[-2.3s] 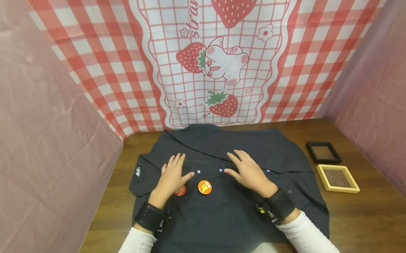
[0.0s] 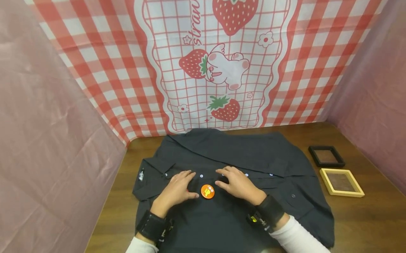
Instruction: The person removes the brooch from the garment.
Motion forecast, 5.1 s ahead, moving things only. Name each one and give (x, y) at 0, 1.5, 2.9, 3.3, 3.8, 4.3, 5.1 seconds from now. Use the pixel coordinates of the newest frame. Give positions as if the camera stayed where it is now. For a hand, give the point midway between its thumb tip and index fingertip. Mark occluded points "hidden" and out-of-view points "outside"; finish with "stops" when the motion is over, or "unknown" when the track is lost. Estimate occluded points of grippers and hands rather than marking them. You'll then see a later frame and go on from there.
left hand: (201, 184) (205, 188) (205, 193) stops
right hand: (220, 177) (214, 179) (208, 191) (209, 191) (209, 193) stops

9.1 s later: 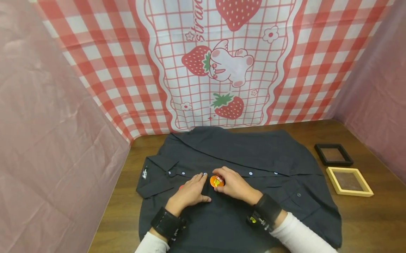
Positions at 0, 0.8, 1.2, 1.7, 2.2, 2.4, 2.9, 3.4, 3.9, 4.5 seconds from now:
round orange brooch: (217, 181) (216, 179) (216, 178) (215, 176) (215, 176) (215, 176) (213, 174) stops
left hand: (213, 186) (214, 180) (215, 178) (215, 175) stops
right hand: (217, 180) (216, 177) (216, 178) (216, 177) (216, 178) (216, 178) (215, 176) (216, 174) (218, 174) (219, 171)

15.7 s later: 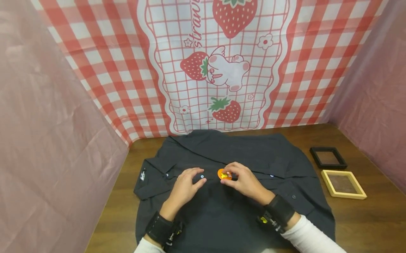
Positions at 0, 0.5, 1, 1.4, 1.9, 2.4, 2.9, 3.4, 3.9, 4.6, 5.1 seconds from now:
round orange brooch: (225, 174) (227, 170) (232, 167) (237, 168) (242, 165) (249, 163) (256, 163) (265, 160) (273, 159) (284, 155) (293, 153)
left hand: (209, 174) (205, 173) (203, 173) stops
right hand: (225, 177) (227, 173) (233, 170) (237, 170) (242, 168) (248, 166) (256, 165) (265, 162) (273, 160) (284, 156) (293, 154)

